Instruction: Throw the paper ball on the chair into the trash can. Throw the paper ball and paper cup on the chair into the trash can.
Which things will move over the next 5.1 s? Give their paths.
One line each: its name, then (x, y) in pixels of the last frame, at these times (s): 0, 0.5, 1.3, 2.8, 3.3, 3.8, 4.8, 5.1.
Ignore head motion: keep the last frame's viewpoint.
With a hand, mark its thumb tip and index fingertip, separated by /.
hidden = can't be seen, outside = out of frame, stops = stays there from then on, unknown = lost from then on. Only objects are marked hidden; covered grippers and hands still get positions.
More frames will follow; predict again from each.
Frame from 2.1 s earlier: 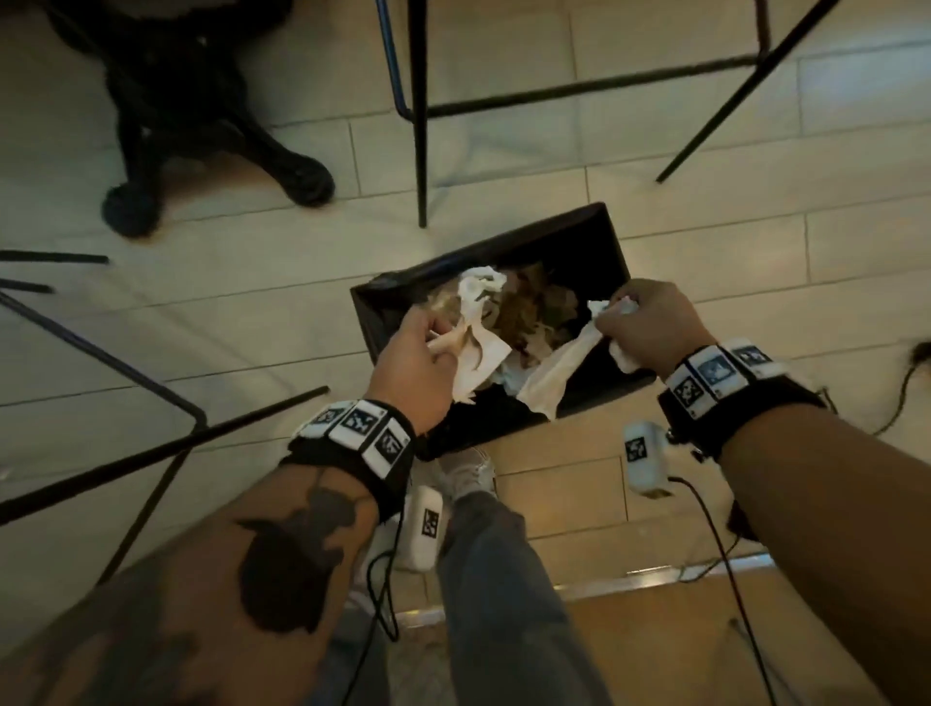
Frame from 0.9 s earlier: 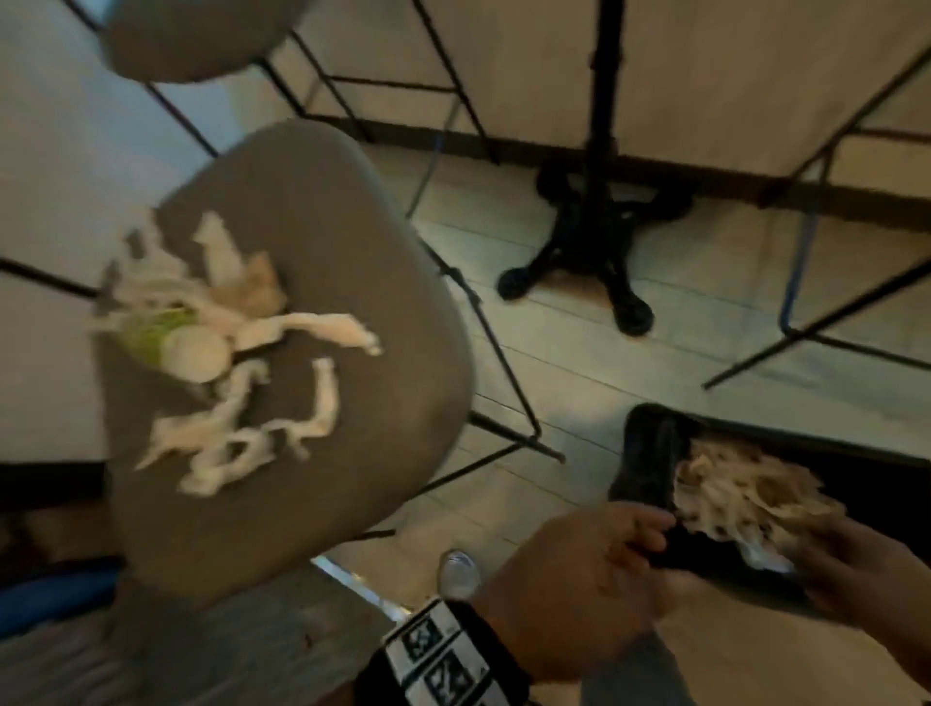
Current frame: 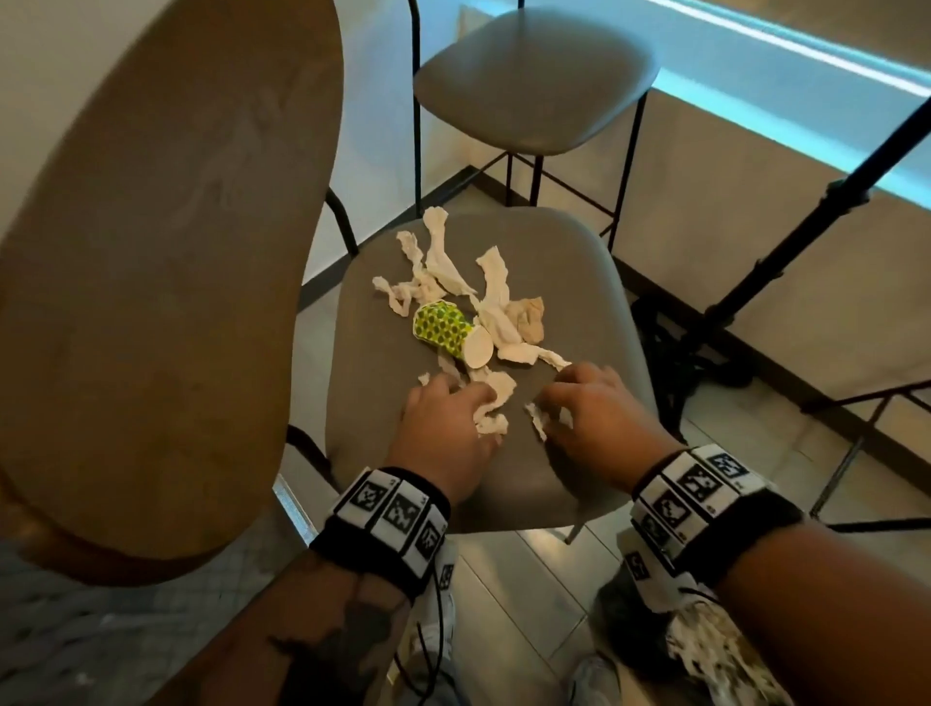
twisted white tissue: (490, 396) (483, 400) (726, 527) hidden hidden hidden hidden hidden
small twisted tissue strip: (538, 419) (570, 409) (824, 615) hidden hidden hidden hidden hidden
green dotted paper cup: (451, 332) (451, 332) (451, 332) (451, 332) (451, 332) (451, 326) (870, 560) (830, 647)
white and brown crumpled paper: (525, 339) (525, 339) (525, 339) (525, 339) (525, 339) (522, 348) outside outside
left hand: (502, 428)/(494, 388) (488, 418)/(489, 409) (754, 566)/(753, 557) (657, 618)/(664, 591) (508, 375)/(474, 307) (483, 358)/(472, 335) (873, 603)/(862, 586) (834, 676)/(829, 667)
right hand: (541, 421)/(528, 398) (581, 403)/(575, 402) (824, 607)/(839, 606) unknown

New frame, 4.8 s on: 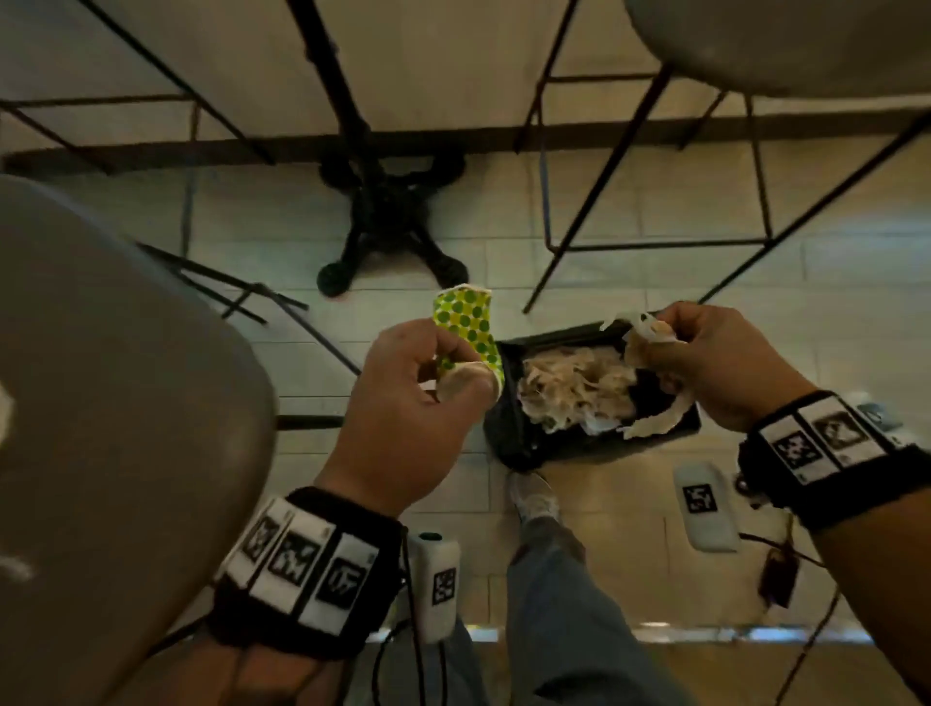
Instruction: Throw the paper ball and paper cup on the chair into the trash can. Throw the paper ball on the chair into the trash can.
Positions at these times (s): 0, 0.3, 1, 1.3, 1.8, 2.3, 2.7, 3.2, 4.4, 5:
green dotted paper cup: (465, 332) (567, 369) (557, 404) stops
white and brown crumpled paper: (655, 364) (667, 382) (627, 394) (588, 359) hidden hidden hidden hidden hidden hidden
bunch of twisted tissue strips: outside outside outside outside outside outside outside outside (563, 409) hidden
wide white tissue strip: outside outside outside outside outside outside outside outside (646, 406) hidden
left hand: (483, 375)/(468, 367) (584, 389)/(578, 386) (574, 412)/(553, 377) (533, 399)/(513, 360) (300, 512)/(289, 481) outside outside outside (573, 415)/(568, 409) (491, 475)/(489, 451)
right hand: (631, 351)/(644, 351) (659, 373)/(664, 377) (627, 383)/(641, 387) (609, 382)/(612, 374) (439, 354)/(453, 339) outside outside (3, 438)/(9, 454) (650, 401)/(646, 392) (609, 418)/(606, 413)

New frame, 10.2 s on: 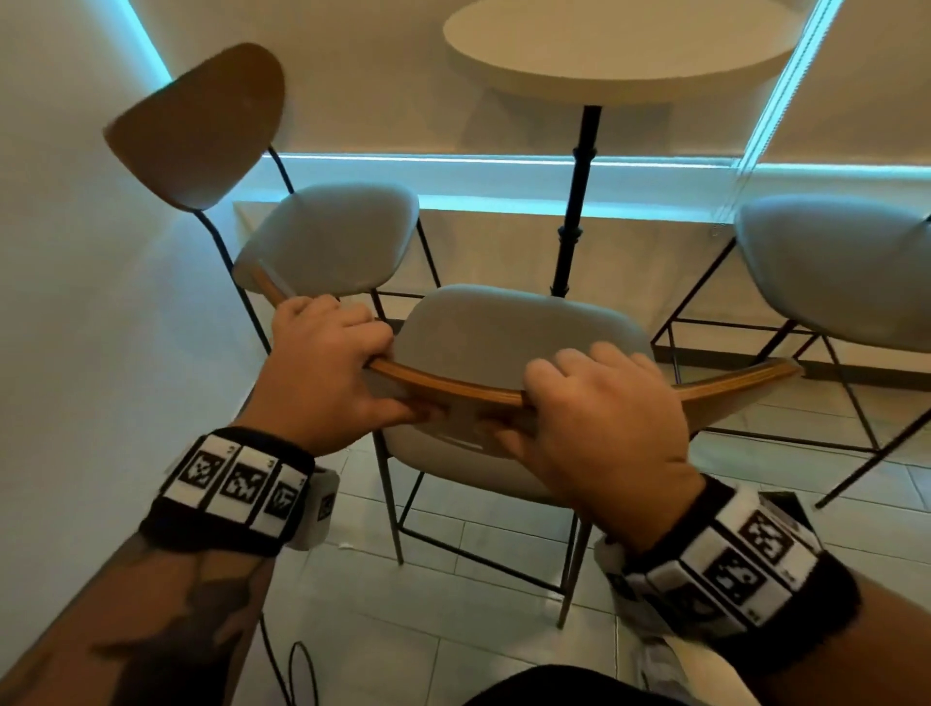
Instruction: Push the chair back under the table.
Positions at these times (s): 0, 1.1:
gray chair with wooden backrest: (516, 386) (574, 323)
left hand: (440, 409)/(386, 374) (566, 316)/(503, 299)
right hand: (490, 437)/(545, 426) (602, 321)/(660, 316)

